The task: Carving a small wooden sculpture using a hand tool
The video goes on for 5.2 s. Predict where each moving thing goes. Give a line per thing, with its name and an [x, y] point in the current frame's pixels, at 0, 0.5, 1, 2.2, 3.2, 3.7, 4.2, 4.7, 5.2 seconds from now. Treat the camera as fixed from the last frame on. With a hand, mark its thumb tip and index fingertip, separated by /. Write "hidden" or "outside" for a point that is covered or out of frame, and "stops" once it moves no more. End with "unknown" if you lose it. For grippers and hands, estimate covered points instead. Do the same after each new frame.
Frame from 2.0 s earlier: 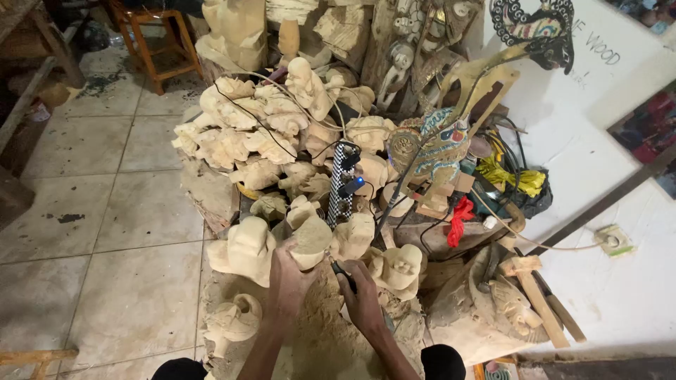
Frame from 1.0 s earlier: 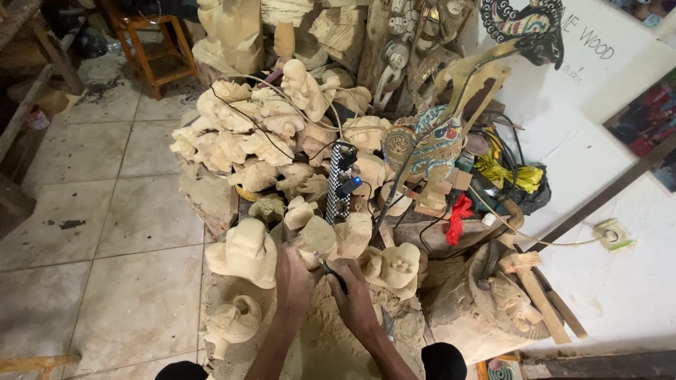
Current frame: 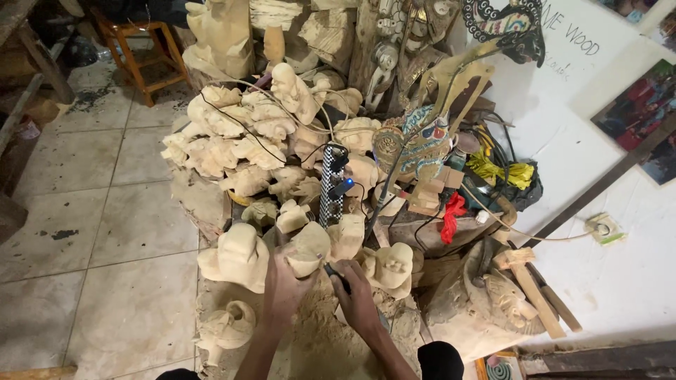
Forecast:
small pale wooden sculpture: [305, 250] [303, 253] [299, 258] [296, 263] [295, 265] [299, 264] [301, 263] [305, 259] [310, 257]
black rotary carving tool: [338, 278] [342, 275] [341, 275] [347, 269] [346, 259] [344, 279] [334, 288] [344, 268] [337, 280]
left hand: [323, 263]/[291, 243] [314, 278]/[283, 250] [284, 262]/[278, 248] [275, 255]/[274, 251] [274, 262]/[273, 250] [278, 258]/[276, 249] [286, 264]/[283, 250] [321, 279]/[288, 252] [325, 277]/[293, 250]
right hand: [333, 276]/[328, 271] [336, 274]/[333, 272] [336, 275]/[331, 271] [343, 268]/[338, 266] [340, 254]/[337, 251] [339, 279]/[331, 275] [326, 286]/[322, 285] [340, 268]/[340, 268] [332, 280]/[324, 273]

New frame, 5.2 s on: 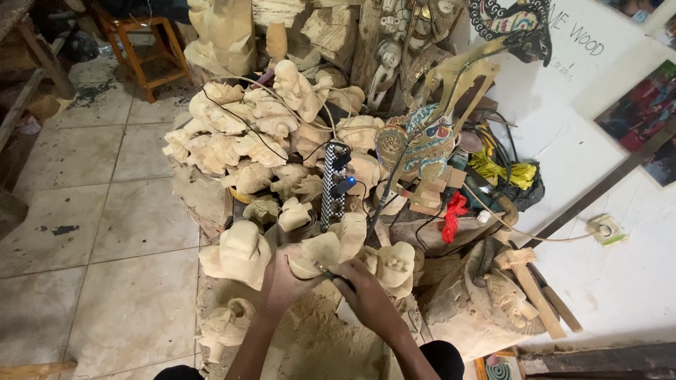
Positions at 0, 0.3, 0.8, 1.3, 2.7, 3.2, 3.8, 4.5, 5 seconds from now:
black rotary carving tool: [339, 279] [345, 269] [352, 266] [351, 259] [352, 264] [349, 271] [347, 270] stops
left hand: [326, 275]/[294, 247] [332, 273]/[301, 246] [324, 279]/[298, 251] [323, 282]/[293, 251] [320, 285]/[288, 254] [315, 279]/[281, 249] stops
right hand: [334, 278]/[326, 271] [343, 269]/[338, 264] [349, 265]/[347, 266] [349, 259]/[346, 254] [350, 260]/[347, 262] [344, 270]/[343, 274] [343, 270]/[338, 267] stops

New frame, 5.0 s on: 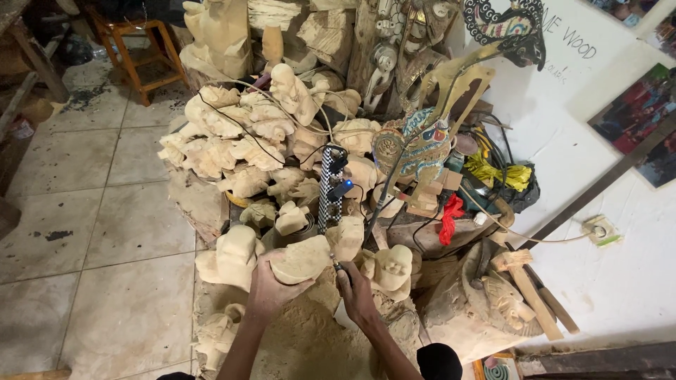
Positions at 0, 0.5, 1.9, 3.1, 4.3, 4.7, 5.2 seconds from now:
black rotary carving tool: [341, 272] [340, 272] [331, 286] [324, 288] [343, 275] [346, 274] [342, 277]
left hand: [314, 282]/[280, 253] [314, 281]/[281, 251] [314, 280]/[283, 251] [312, 281]/[288, 253] [283, 254]/[279, 242] [285, 247]/[284, 234] [276, 249]/[277, 241]
right hand: [339, 272]/[333, 273] [339, 273]/[333, 275] [328, 286]/[324, 291] [320, 289]/[315, 288] [341, 275]/[334, 279] [345, 273]/[335, 274] [343, 280]/[333, 280]

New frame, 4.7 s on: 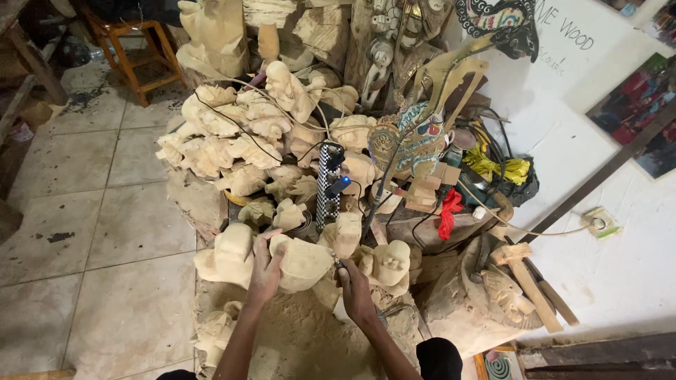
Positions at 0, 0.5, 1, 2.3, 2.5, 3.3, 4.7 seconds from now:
left hand: [280, 244]/[280, 231] [272, 246]/[273, 238] [273, 245]/[272, 232] [274, 247]/[274, 235] [275, 246]/[273, 235] [273, 240]/[264, 230] [325, 274]/[313, 239]
right hand: [341, 269]/[332, 270] [339, 275]/[330, 276] [339, 278]/[329, 276] [335, 281]/[331, 291] [336, 281]/[331, 290] [342, 277]/[335, 280] [339, 270]/[331, 270]

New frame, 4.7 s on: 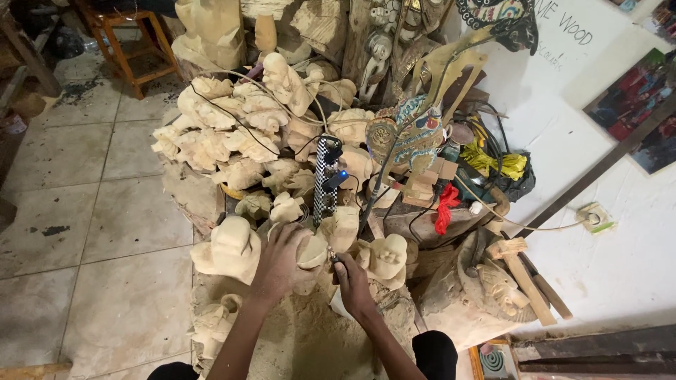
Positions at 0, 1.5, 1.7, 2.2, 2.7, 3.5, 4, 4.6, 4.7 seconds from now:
black rotary carving tool: [338, 264] [343, 259] [345, 262] [346, 262] [344, 254] [343, 257] [345, 259] [342, 250] [340, 248]
left hand: [323, 268]/[311, 233] [318, 268]/[306, 236] [322, 271]/[308, 237] [322, 258]/[297, 232] [311, 250]/[296, 238] [320, 268]/[299, 234] [323, 271]/[302, 238] stops
right hand: [337, 264]/[329, 264] [334, 257]/[340, 266] [333, 258]/[340, 265] [335, 262]/[340, 266] [338, 256]/[344, 264] [339, 256]/[335, 247] [340, 258]/[335, 249] [338, 249]/[334, 241] [339, 249]/[337, 240]

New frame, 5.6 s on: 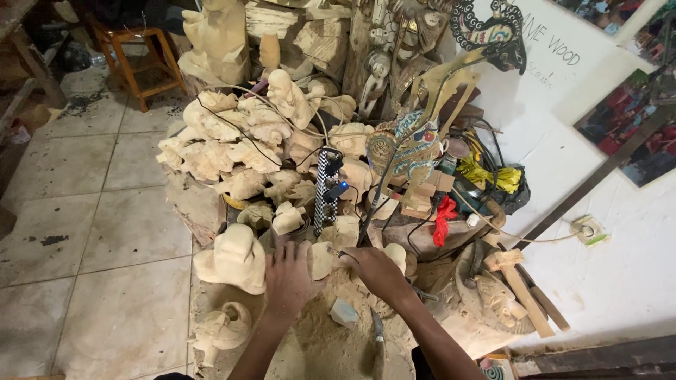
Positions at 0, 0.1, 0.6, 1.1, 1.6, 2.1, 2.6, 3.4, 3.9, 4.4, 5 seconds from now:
left hand: [330, 281]/[306, 242] [331, 280]/[308, 243] [329, 282]/[307, 244] [332, 281]/[307, 242] [335, 279]/[308, 244] [329, 279]/[307, 246] [328, 281]/[304, 242] [335, 279]/[305, 241] [324, 281]/[296, 236] [329, 270]/[293, 231] [329, 267]/[294, 233]
right hand: [343, 255]/[337, 251] [339, 261]/[349, 269] [345, 260]/[342, 267] [345, 269]/[337, 266] [346, 267]/[339, 264] [347, 252]/[342, 245] [347, 258]/[340, 247] [346, 266]/[345, 273] [340, 268]/[338, 264] stops

